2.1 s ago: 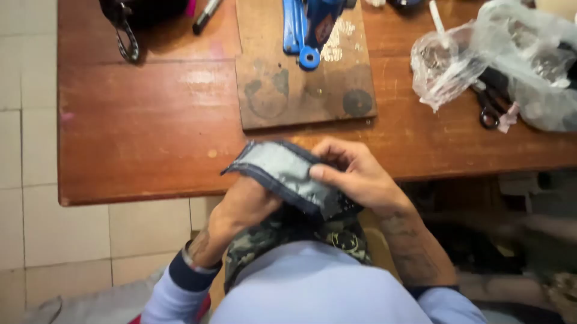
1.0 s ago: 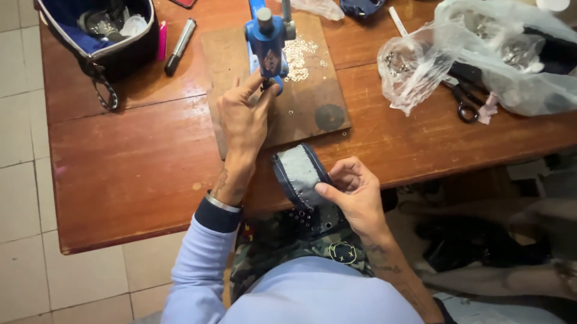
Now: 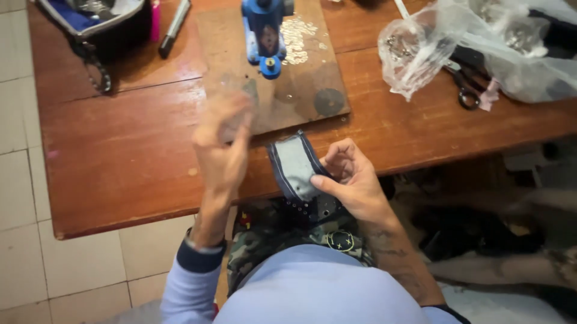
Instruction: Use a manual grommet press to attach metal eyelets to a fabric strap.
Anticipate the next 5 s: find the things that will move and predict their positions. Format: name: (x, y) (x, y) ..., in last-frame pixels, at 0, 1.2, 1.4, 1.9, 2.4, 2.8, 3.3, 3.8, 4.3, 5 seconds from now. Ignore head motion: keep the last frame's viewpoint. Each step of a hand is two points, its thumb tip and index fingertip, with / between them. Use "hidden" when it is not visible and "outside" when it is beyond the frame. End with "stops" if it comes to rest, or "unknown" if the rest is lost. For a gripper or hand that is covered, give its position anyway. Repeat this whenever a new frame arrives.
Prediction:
denim strap with eyelets: (300, 173) (271, 208) (305, 196) (317, 156) (312, 161) (311, 160) (306, 168) (306, 170) (299, 177) (319, 130)
small metal eyelet: hidden hidden hidden hidden hidden hidden (272, 64) (265, 66) (258, 69) (258, 69)
left hand: (243, 112)/(224, 85) (261, 187)/(263, 195) (261, 199)/(261, 207) (260, 156)/(252, 152) (259, 155)/(251, 154) (257, 152)/(249, 151) (256, 157)/(249, 158) (256, 161)/(248, 161) (252, 146)/(248, 146) (259, 88)/(263, 93)
right hand: (314, 180)/(328, 160) (307, 208)/(294, 180) (349, 169)/(343, 152) (377, 78)/(382, 69) (380, 47)/(381, 40) (342, 55)/(343, 53) (276, 67)/(279, 60) (263, 71)/(264, 64) (283, 152)/(278, 143) (281, 81)/(281, 85)

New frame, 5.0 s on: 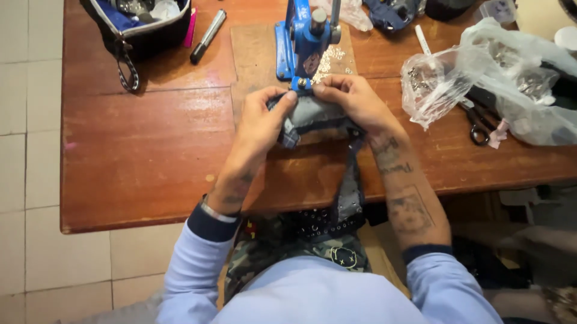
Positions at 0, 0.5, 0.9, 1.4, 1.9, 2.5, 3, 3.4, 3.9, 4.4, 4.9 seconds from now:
denim strap with eyelets: (347, 144) (339, 143) (332, 147) (334, 148) (336, 139) (327, 136) (327, 139) (323, 139) (324, 141) (315, 141) (313, 149)
small metal washer ring: hidden hidden hidden hidden hidden hidden hidden (351, 48) (355, 41) (307, 76) hidden
left hand: (296, 97)/(297, 102) (291, 73)/(293, 84) (292, 78)/(292, 81) (296, 81)/(297, 70) (304, 82)/(298, 72) (302, 82)/(297, 67) stops
right hand: (317, 93)/(316, 97) (314, 68)/(308, 76) (309, 78)/(308, 74) (313, 73)/(315, 68) (332, 70)/(337, 62) (334, 71)/(329, 54) (356, 51)/(359, 43) (358, 40)/(363, 37) (355, 41)/(361, 39) (309, 79)/(311, 65) (331, 128)/(331, 131)

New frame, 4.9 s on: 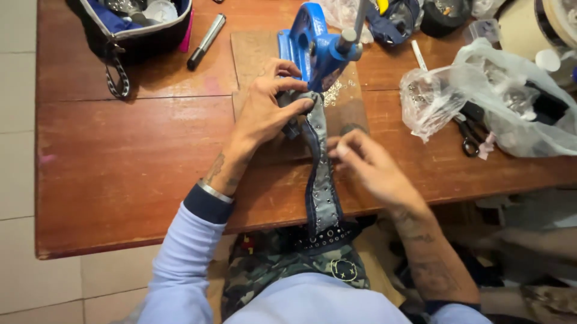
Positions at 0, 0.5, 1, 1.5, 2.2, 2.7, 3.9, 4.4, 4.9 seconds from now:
denim strap with eyelets: (322, 169) (394, 154) (389, 132) (373, 151) (384, 146) (312, 113) (312, 110) (372, 137) (368, 134)
metal lever of the blue grommet press: (361, 18) (361, 18) (361, 18) (361, 18) (361, 18) (361, 18) (361, 18) (361, 18) (363, 49)
right hand: (340, 147)/(339, 149) (431, 155)/(428, 155) (401, 91)/(405, 89) (311, 94)/(320, 91) (315, 95)/(316, 87) (312, 97)/(316, 84) (317, 99)/(321, 84) (424, 27)/(411, 21) unknown

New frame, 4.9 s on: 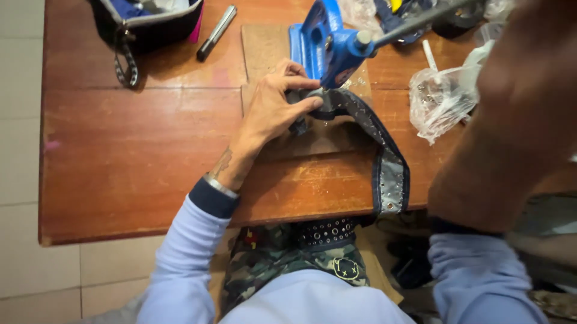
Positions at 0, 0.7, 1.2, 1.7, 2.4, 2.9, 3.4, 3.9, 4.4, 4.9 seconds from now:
denim strap with eyelets: (379, 140) (371, 117) (381, 134) (397, 172) (374, 167) (371, 171) (362, 176) (304, 237) (301, 242) (293, 224)
metal lever of the blue grommet press: (382, 52) (387, 109) (398, 2) (380, 34) stops
left hand: (315, 104)/(315, 85) (320, 102)/(319, 83) (320, 104)/(319, 83) (321, 102)/(319, 81) (321, 93)/(314, 79) (320, 87)/(313, 79) (308, 143)/(295, 125) (280, 229)/(286, 224) (287, 229)/(288, 224) (283, 224)/(286, 209)

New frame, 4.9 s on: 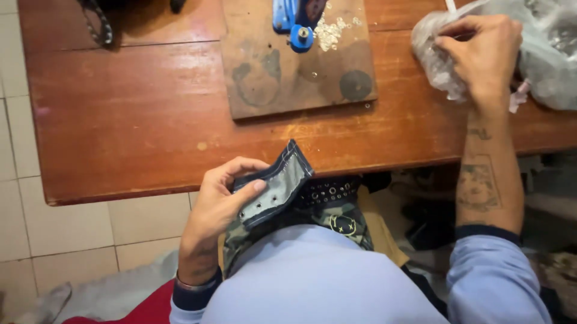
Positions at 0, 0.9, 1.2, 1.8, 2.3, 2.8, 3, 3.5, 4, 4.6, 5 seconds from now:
denim strap with eyelets: (275, 189) (270, 194) (270, 202) (273, 208) (270, 208) (263, 211) (264, 212) (256, 201) (292, 149) (287, 133) (287, 130)
small metal eyelet: hidden hidden hidden hidden (428, 30) (310, 42) (296, 43) (298, 42) (298, 42) hidden hidden
left hand: (264, 189)/(268, 174) (254, 191)/(257, 175) (254, 195)/(256, 180) (259, 196)/(263, 184) (260, 196)/(264, 183) (261, 197)/(266, 181) (261, 200)/(266, 184) (259, 186)/(267, 169) (279, 131)/(280, 125) (284, 47)/(283, 48) (287, 45)/(284, 45)
right hand: (433, 37)/(437, 27) (413, 30)/(415, 17) (420, 23)/(419, 13) (424, 23)/(422, 21) (437, 20)/(446, 7) (311, 50)/(319, 32) (298, 42)/(321, 16) (303, 76)/(321, 40) (322, 115)/(321, 116) (318, 45)/(318, 53) (315, 44)/(309, 46)

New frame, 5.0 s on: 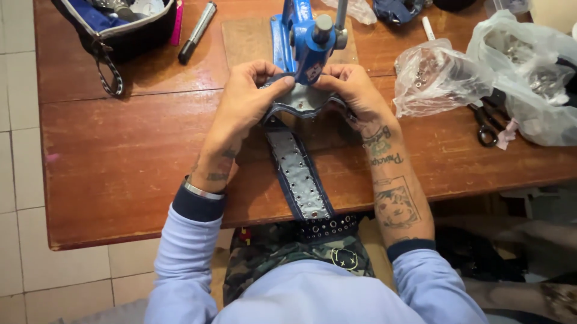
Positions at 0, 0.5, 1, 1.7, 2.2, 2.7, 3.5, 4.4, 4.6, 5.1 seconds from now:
denim strap with eyelets: (290, 157) (292, 156) (293, 148) (305, 148) (300, 145) (302, 144) (303, 149) (297, 155) (298, 158) (299, 160)
small metal washer ring: hidden hidden hidden hidden hidden hidden (337, 23) (308, 85) (304, 84) (303, 83)
left hand: (290, 80)/(287, 79) (291, 77)/(290, 78) (294, 86)/(289, 78) (306, 93)/(304, 74) (301, 92)/(299, 71) (303, 94)/(300, 74) stops
right hand: (316, 78)/(311, 80) (317, 76)/(311, 83) (312, 83)/(308, 80) (357, 92)/(359, 83) (359, 46)/(360, 37) (341, 16)/(344, 5) (338, 19)/(348, 17) (314, 90)/(317, 80) (308, 85)/(313, 76) (304, 83)/(307, 72)

